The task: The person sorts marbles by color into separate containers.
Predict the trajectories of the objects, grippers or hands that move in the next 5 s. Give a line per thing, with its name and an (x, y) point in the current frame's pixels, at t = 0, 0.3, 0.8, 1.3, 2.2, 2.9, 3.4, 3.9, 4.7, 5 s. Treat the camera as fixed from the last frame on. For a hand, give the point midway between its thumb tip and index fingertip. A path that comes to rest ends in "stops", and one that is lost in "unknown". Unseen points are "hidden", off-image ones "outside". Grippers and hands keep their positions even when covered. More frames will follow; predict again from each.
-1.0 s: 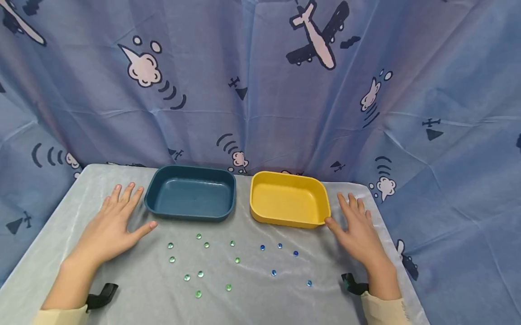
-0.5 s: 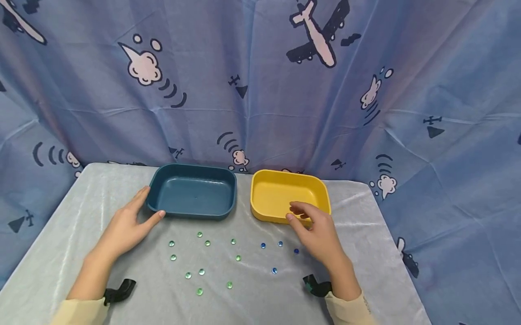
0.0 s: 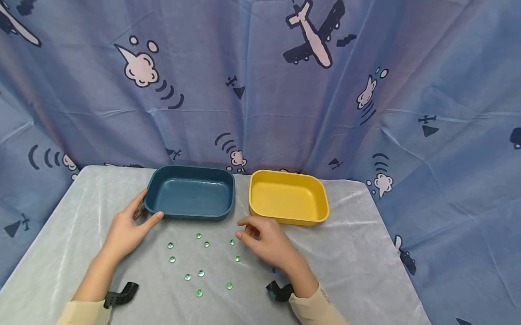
green glass marble: (232, 242) (232, 242) (232, 242) (227, 228) (218, 197) hidden hidden (170, 206) stops
right hand: (245, 230) (236, 238) (236, 244) (233, 231) (223, 199) (223, 198) (224, 206) (210, 225) (203, 235) (203, 236)

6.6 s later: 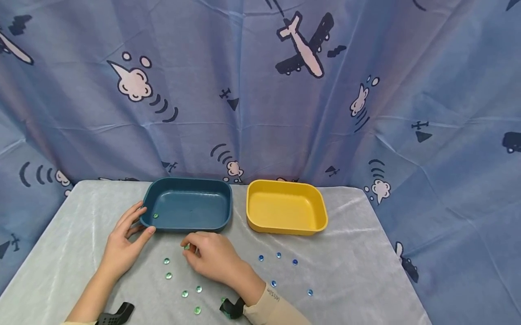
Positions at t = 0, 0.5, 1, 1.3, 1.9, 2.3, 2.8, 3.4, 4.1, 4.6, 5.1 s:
green glass marble: (188, 246) (192, 232) (208, 214) (211, 211) (194, 227) (194, 227) (194, 227) (194, 227) (194, 227) (194, 227) hidden
right hand: (192, 249) (197, 234) (213, 216) (217, 211) (219, 211) (218, 213) (212, 227) (205, 255) (209, 260) stops

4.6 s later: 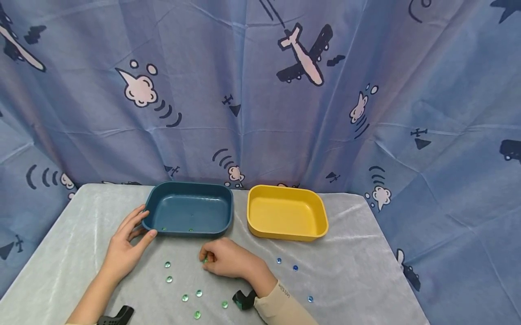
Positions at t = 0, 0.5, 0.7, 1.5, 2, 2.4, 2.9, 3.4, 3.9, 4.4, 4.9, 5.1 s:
green glass marble: (205, 261) (204, 260) (204, 259) (203, 252) (208, 232) (213, 219) (218, 211) (201, 223) stops
right hand: (211, 264) (212, 262) (211, 262) (208, 254) (209, 237) (215, 223) (221, 214) (222, 214) (220, 215) (200, 228) (175, 247) (172, 252)

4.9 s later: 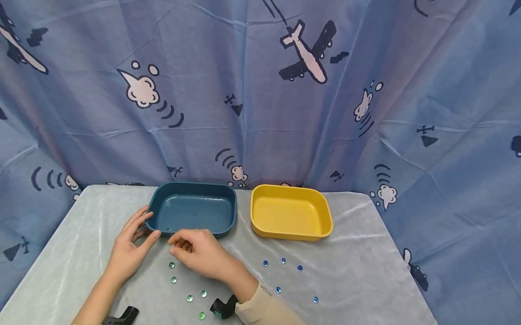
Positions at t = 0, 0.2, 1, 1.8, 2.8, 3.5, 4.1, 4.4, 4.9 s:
green glass marble: (172, 265) (172, 265) hidden hidden (166, 259) (173, 242) (202, 218) (213, 211) (219, 207)
right hand: (178, 248) (176, 252) (176, 260) (174, 265) (171, 261) (180, 244) (208, 220) (219, 212) (225, 210)

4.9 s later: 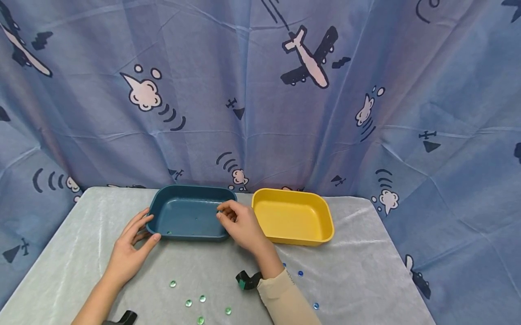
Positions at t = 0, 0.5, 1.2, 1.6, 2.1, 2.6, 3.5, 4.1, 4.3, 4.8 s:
green glass marble: (220, 211) (221, 231) stops
right hand: (226, 213) (226, 213) (219, 216) (208, 225) (191, 241) (180, 255) (174, 276) (175, 282) (176, 284) (177, 286)

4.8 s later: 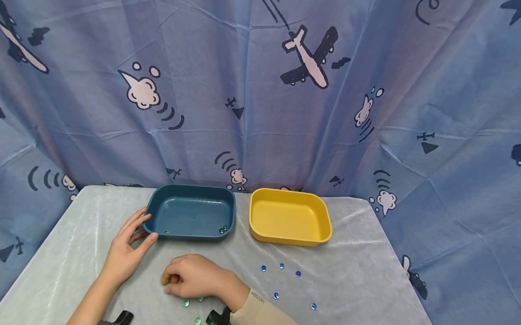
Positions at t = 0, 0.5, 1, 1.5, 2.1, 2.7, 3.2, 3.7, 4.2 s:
green glass marble: (168, 284) (169, 283) (168, 278) (171, 263) (185, 242) (206, 221) (218, 212) (218, 226) hidden
right hand: (174, 286) (174, 287) (173, 282) (176, 267) (190, 246) (211, 224) (223, 213) (227, 211) (227, 211)

